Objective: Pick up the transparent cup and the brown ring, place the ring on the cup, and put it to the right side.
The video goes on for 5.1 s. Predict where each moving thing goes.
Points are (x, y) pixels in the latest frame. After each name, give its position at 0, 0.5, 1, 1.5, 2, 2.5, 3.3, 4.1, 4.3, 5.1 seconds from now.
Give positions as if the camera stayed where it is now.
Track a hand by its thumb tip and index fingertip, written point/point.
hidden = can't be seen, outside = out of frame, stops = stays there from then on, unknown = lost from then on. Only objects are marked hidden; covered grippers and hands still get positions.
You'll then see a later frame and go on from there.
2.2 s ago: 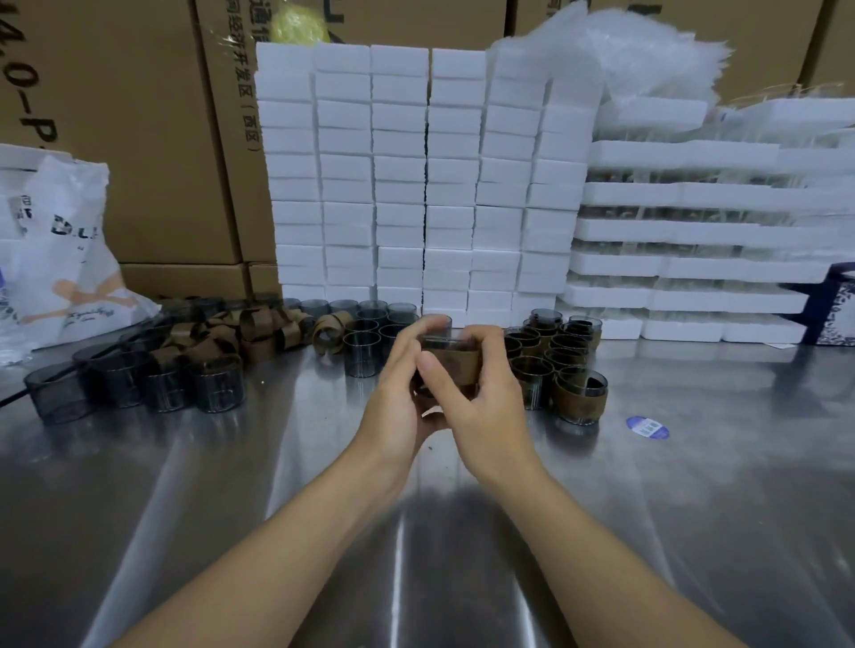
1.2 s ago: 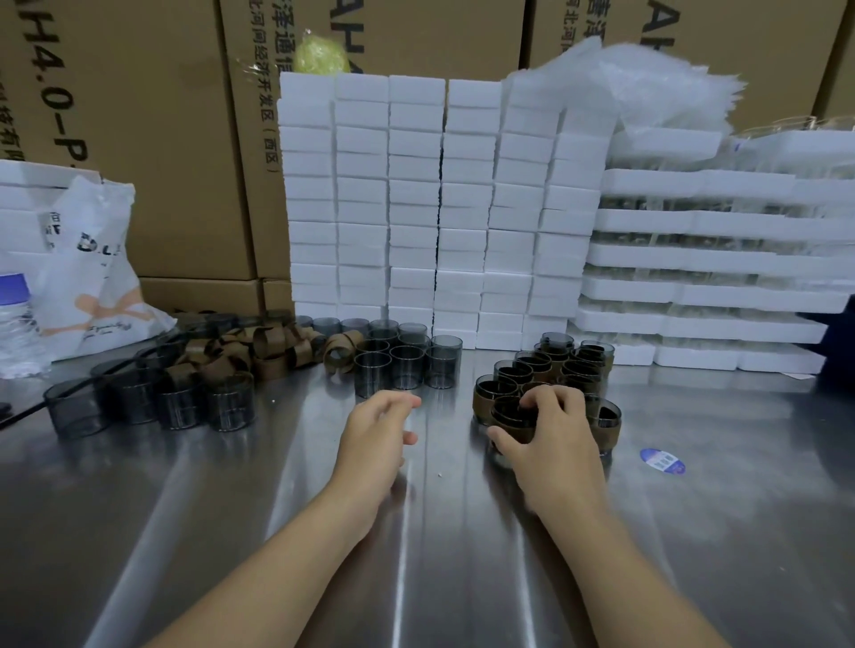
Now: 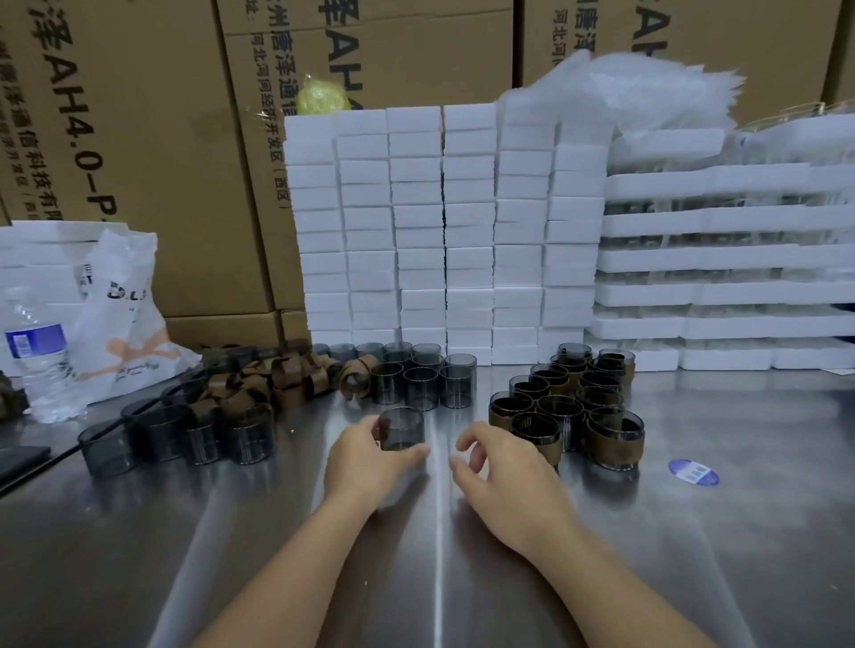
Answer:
smoky transparent cup: (401, 433) (455, 372) (436, 384) (456, 382) (465, 383) (451, 392) (450, 420) (438, 434) (447, 428) (476, 391)
brown ring: hidden hidden hidden hidden hidden hidden hidden (352, 386) (335, 391) (431, 407)
left hand: (428, 442)/(398, 426) (469, 392)/(439, 331) (420, 358)/(478, 397) (453, 362)/(477, 362) (457, 374)/(477, 375) (417, 363)/(470, 372) (398, 411)/(415, 407) (367, 393)/(340, 384) (349, 383)/(334, 391) (413, 367)/(448, 393)
right hand: (453, 453)/(458, 446) (481, 402)/(484, 339) (449, 426)/(463, 353) (439, 408)/(444, 352) (508, 359)/(463, 349) (468, 377)/(442, 384) (462, 391)/(442, 409) (440, 398)/(434, 424) (447, 394)/(443, 415) (452, 400)/(479, 357)

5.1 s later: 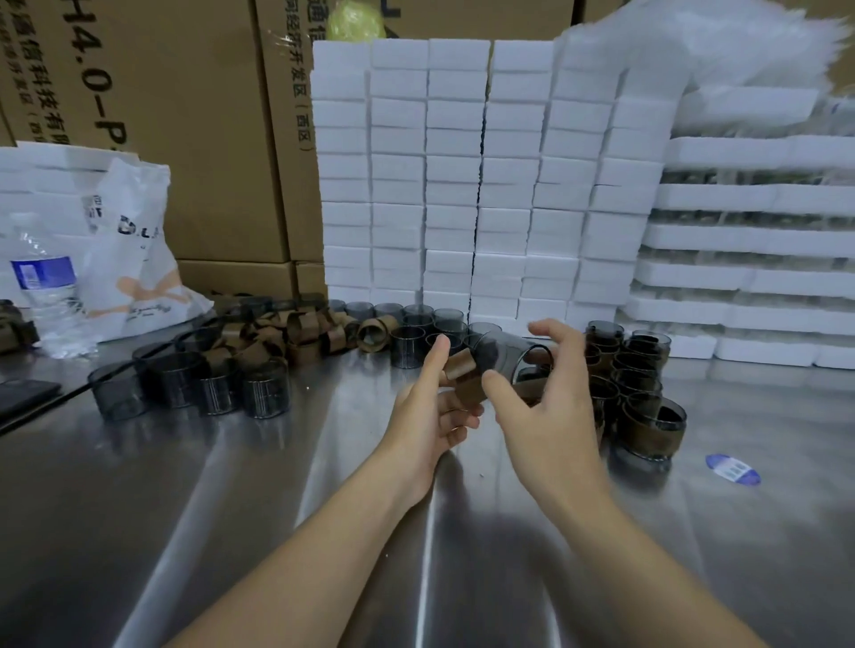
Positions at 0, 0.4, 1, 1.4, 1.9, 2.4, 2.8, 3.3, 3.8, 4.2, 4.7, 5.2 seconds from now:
smoky transparent cup: (521, 367) (516, 381) (515, 390) (502, 385) (486, 387) (513, 331) (506, 338) (520, 346) (532, 370) (526, 346) (484, 363) (487, 369)
brown ring: (462, 378) (473, 384) (484, 392) (489, 393) (486, 401) (507, 336) (502, 342) (520, 349) (536, 370) (540, 347) (484, 360) (487, 365)
left hand: (447, 334)/(480, 365) (455, 335)/(492, 380) (492, 343)/(512, 375) (485, 334)/(494, 371) (489, 348)/(503, 366) (477, 338)/(482, 334) (474, 324)/(501, 323) (476, 325)/(521, 313) (487, 336)/(518, 361) (531, 321)/(521, 300) (454, 330)/(520, 343) (461, 342)/(526, 357)
right hand: (489, 374)/(524, 330) (451, 414)/(508, 342) (456, 404)/(507, 358) (458, 403)/(499, 327) (455, 411)/(482, 323) (538, 364)/(541, 307) (498, 374)/(542, 319) (505, 359)/(539, 297) (514, 373)/(539, 348) (495, 361)/(541, 304) (466, 393)/(495, 327) (465, 400)/(500, 315)

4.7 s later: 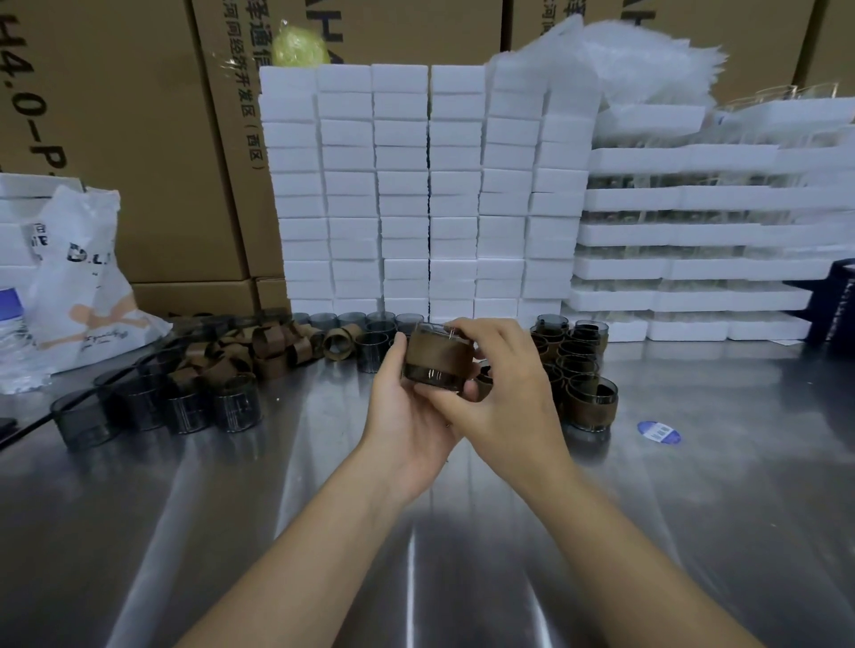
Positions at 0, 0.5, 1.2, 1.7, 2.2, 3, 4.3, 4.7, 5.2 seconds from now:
smoky transparent cup: (438, 358) (441, 363) (457, 374) (574, 328) (582, 433) (564, 421) (572, 424) stops
brown ring: (438, 355) (441, 359) (457, 379) (573, 333) (584, 440) (563, 426) (574, 433) stops
smoky transparent cup: (236, 405) (236, 405) (236, 405) (236, 405) (236, 405) (236, 405) (236, 405) (291, 410) (361, 416)
left hand: (410, 331)/(469, 338) (418, 342)/(475, 350) (433, 338)/(480, 366) (441, 382)/(442, 388) (391, 382)/(386, 369) (301, 322)/(282, 298) (429, 401)/(430, 405) (299, 414)/(264, 374) (401, 411)/(360, 365)
right hand: (424, 386)/(445, 326) (424, 391)/(449, 315) (419, 368)/(444, 378) (537, 329)/(564, 324) (560, 453)/(569, 409) (544, 445)/(558, 383) (458, 463)/(463, 432) (454, 468)/(462, 429) (456, 468)/(466, 417)

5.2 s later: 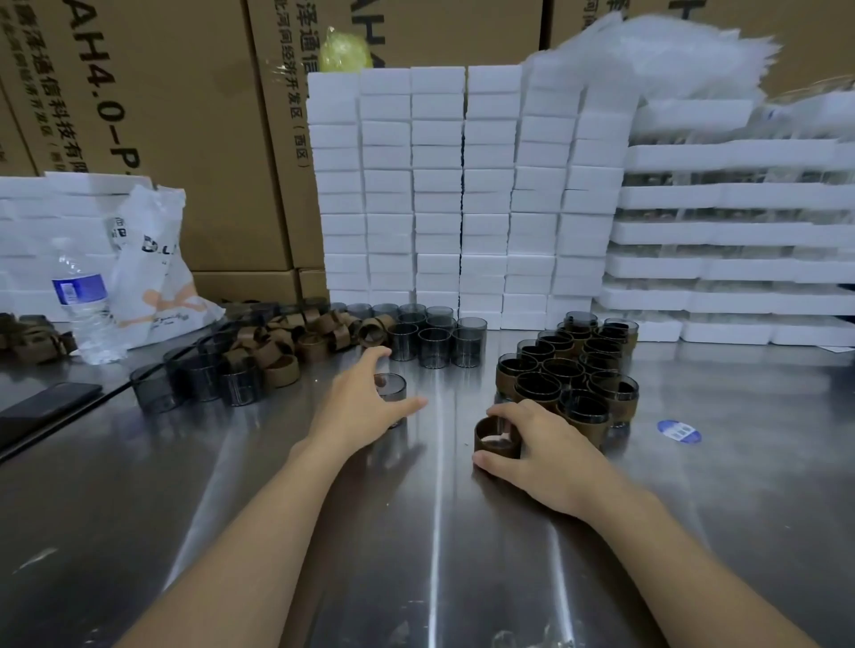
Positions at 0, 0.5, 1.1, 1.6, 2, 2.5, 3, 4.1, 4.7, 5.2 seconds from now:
smoky transparent cup: (389, 398) (477, 391) (487, 328) (488, 346) (487, 340) (506, 352) (514, 361) (521, 361) (507, 388) (486, 394)
left hand: (426, 396)/(390, 352) (483, 415)/(493, 356) (503, 363)/(471, 309) (465, 320)/(502, 377) (505, 347)/(508, 355) (516, 368)/(514, 350) (507, 362)/(505, 343) (501, 356)/(519, 321) (507, 362)/(515, 349) (509, 361)/(506, 359)
right hand: (474, 450)/(486, 405) (478, 414)/(486, 366) (496, 378)/(520, 319) (495, 391)/(515, 317) (487, 398)/(503, 315) (491, 385)/(519, 303) (492, 391)/(483, 372) (511, 345)/(511, 375) (520, 352)/(489, 406) (517, 349)/(488, 387)

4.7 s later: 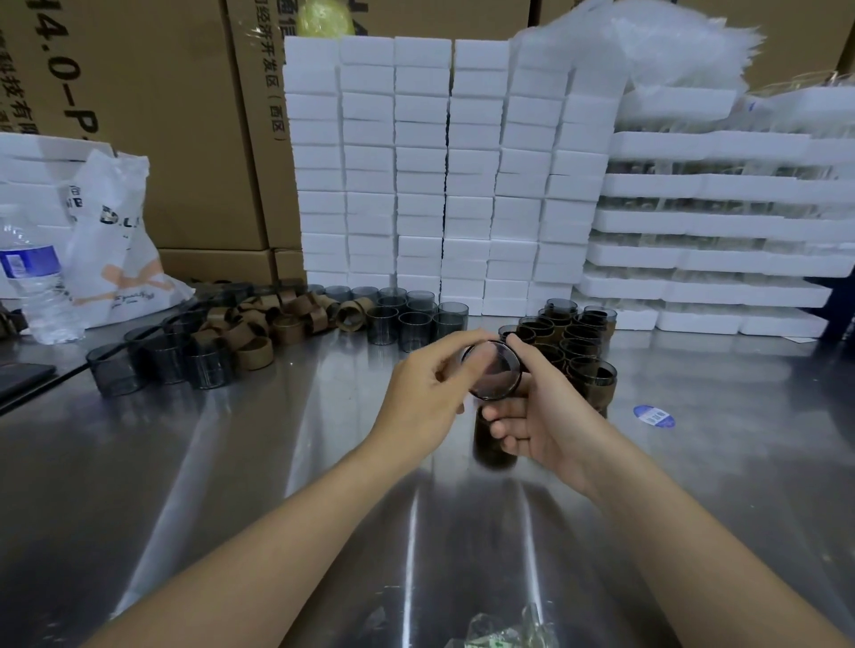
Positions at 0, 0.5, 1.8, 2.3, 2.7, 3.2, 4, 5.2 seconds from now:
smoky transparent cup: (490, 370) (470, 375) (446, 384) (445, 389) (448, 390) (461, 385) (463, 385) (479, 371)
brown ring: (493, 429) (493, 429) (465, 437) (468, 451) (498, 383) (485, 383) (480, 384) (494, 371)
left hand: (489, 345)/(498, 332) (492, 343)/(489, 342) (457, 354)/(451, 358) (459, 360)/(454, 360) (477, 343)/(470, 378) (505, 388)/(480, 366) (506, 394)/(485, 366) (509, 391)/(494, 349)
right hand: (502, 335)/(470, 390) (500, 331)/(469, 370) (481, 392)/(470, 391) (478, 427)/(478, 430) (504, 360)/(499, 354) (491, 363)/(487, 361) (486, 335)/(453, 347) (504, 335)/(473, 368)

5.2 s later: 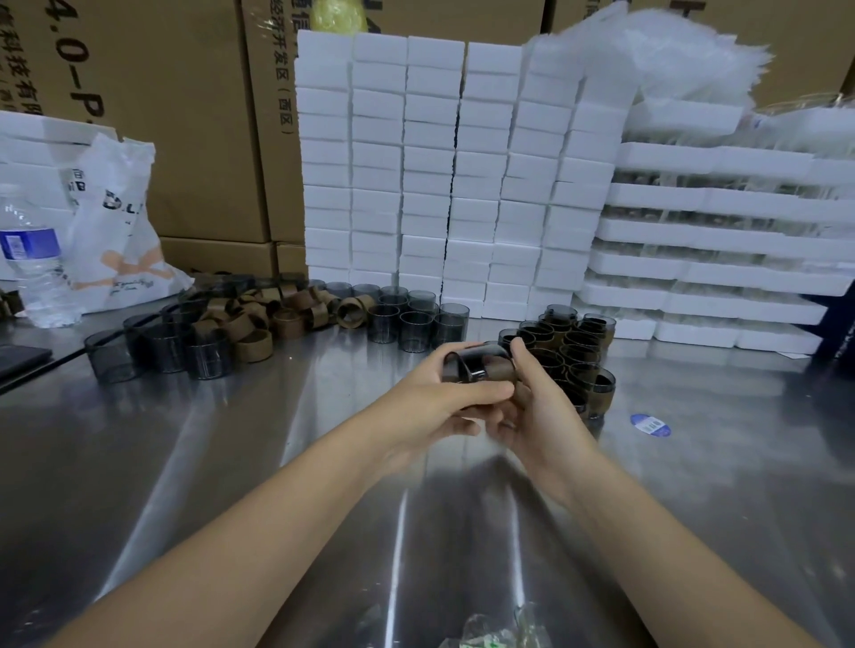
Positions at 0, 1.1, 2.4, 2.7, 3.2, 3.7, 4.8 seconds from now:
smoky transparent cup: (481, 373) (492, 345) (500, 362) (497, 364) (496, 368) (485, 365) (482, 402)
brown ring: (498, 373) (492, 333) (502, 359) (498, 362) (497, 369) (485, 365) (482, 409)
left hand: (511, 394)/(496, 351) (480, 351)/(479, 320) (490, 346)/(492, 337) (495, 354)/(491, 336) (495, 370)/(500, 355) (491, 356)/(489, 347) (486, 433)/(486, 388)
right hand: (508, 337)/(476, 369) (507, 347)/(516, 339) (529, 333)/(469, 364) (524, 334)/(477, 371) (523, 342)/(474, 365) (517, 338)/(483, 363) (469, 403)/(490, 390)

